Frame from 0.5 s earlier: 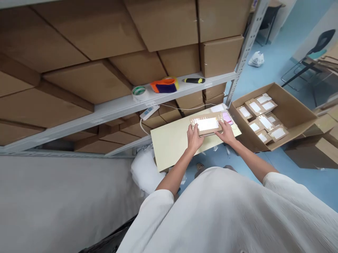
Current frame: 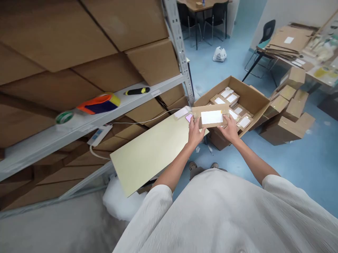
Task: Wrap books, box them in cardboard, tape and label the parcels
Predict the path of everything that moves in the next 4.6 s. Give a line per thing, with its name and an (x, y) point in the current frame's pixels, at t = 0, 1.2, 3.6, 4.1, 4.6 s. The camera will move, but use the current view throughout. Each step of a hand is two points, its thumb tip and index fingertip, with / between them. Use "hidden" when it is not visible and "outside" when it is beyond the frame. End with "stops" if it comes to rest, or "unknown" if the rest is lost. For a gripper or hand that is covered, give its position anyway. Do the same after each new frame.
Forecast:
small cardboard parcel with white label: (211, 117) (239, 101) (238, 101) (240, 103) (240, 103)
left hand: (205, 128)/(200, 116) (229, 102)/(231, 97) (233, 112)/(234, 109) (232, 111)/(233, 108) (225, 110)/(227, 107)
right hand: (218, 126)/(223, 115) (245, 110)/(250, 105) (234, 109)/(237, 108) unknown

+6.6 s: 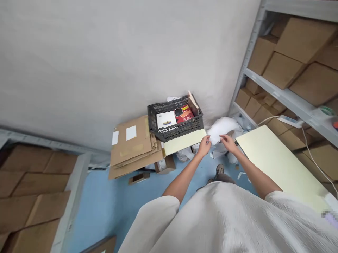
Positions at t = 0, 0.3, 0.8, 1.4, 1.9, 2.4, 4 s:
dark paperback book: (193, 103) (193, 103) (193, 103) (190, 101) (185, 97) (217, 104) (258, 146)
left hand: (211, 141)/(211, 136) (197, 133)/(196, 128) (186, 126)/(185, 121) (184, 115)/(185, 111) (186, 111)/(183, 100) (213, 117)/(213, 107) (251, 142)/(256, 140)
right hand: (221, 139)/(219, 137) (206, 127)/(204, 126) (194, 114)/(192, 114) (190, 109)/(191, 110) (184, 94)/(186, 95) (217, 98)/(218, 100) (263, 152)/(263, 153)

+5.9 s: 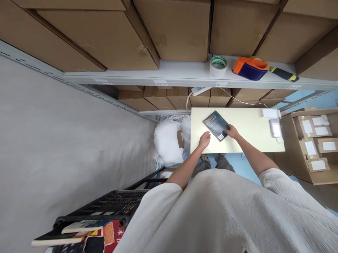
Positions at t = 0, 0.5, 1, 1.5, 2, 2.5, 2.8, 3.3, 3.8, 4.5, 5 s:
dark paperback book: hidden (215, 127) (212, 128) (218, 123) (211, 127) (209, 126) (203, 122) (201, 120) stops
left hand: (210, 137)/(211, 132) (213, 141)/(214, 134) (211, 142)/(210, 134) (213, 131)/(215, 128) (205, 138)/(206, 133) (205, 148)/(206, 138) (202, 143)/(201, 134) (200, 141)/(199, 132) (201, 139)/(202, 133) (220, 137)/(222, 133) (233, 144)/(234, 140)

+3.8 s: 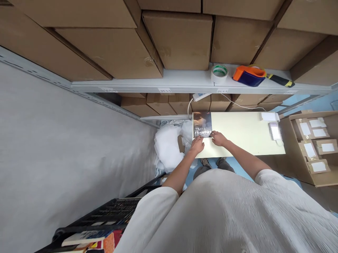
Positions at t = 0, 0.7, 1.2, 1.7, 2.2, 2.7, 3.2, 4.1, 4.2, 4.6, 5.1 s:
black and yellow utility knife: (280, 81) (280, 81) (278, 79) (274, 124) (266, 132) stops
orange and blue tape dispenser: (249, 75) (249, 75) (249, 75) (249, 75) (249, 75) (249, 75) (248, 76) (265, 109) (263, 119) (258, 133) (258, 133)
left hand: (203, 143)/(204, 138) (222, 141)/(224, 137) (235, 148)/(236, 144) (240, 148)/(241, 146) (241, 150)/(241, 147) (241, 150)/(240, 148) (232, 146)/(232, 143) (237, 149)/(238, 147) (239, 150)/(240, 148) (239, 154)/(240, 151) (241, 154)/(240, 151)
right hand: (213, 140)/(210, 136) (276, 89)/(276, 85) (274, 81)/(274, 81) (271, 127)/(271, 125) (263, 135)/(264, 133) (262, 127)/(261, 125) (254, 84)/(253, 76) (264, 119)/(263, 116) (261, 127)/(261, 125) (255, 139)/(254, 137) (253, 139)/(254, 137)

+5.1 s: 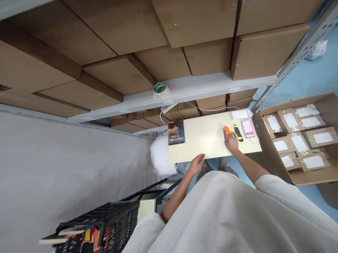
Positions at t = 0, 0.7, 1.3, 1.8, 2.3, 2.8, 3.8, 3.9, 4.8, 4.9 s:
white foam wrapping sheet: hidden hidden hidden (157, 152) (157, 152) (159, 154) (150, 154) (153, 154) (156, 152) (154, 151)
left hand: (204, 158)/(206, 156) (171, 170)/(172, 165) (155, 185)/(154, 180) (149, 169)/(147, 166) (158, 159)/(156, 157) (164, 160)/(162, 158) (158, 161)/(156, 159) stops
right hand: (226, 141)/(227, 138) (185, 145)/(187, 141) (157, 161)/(157, 159) (155, 148)/(155, 148) (159, 144)/(160, 142) (157, 143)/(157, 142) (150, 143)/(152, 140) (152, 144)/(154, 141) (156, 147)/(157, 146) (153, 148)/(154, 148)

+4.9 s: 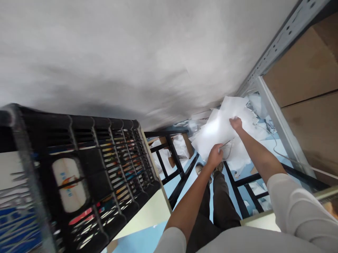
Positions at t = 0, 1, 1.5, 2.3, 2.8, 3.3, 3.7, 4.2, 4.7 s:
dark paperback book: (327, 214) (327, 214) (327, 214) (327, 214) (327, 214) (327, 214) (327, 214) (327, 214) (318, 215)
white foam wrapping sheet: (226, 123) (334, 235) outside (284, 240) (281, 241) (287, 250) (283, 247) (270, 230) (265, 224)
left hand: (221, 150)/(224, 144) outside/(330, 252) outside outside outside/(269, 252) outside outside outside/(281, 239) (264, 246)/(279, 238)
right hand: (230, 119)/(231, 120) outside outside outside outside outside outside outside/(315, 252) (304, 215)/(313, 222)

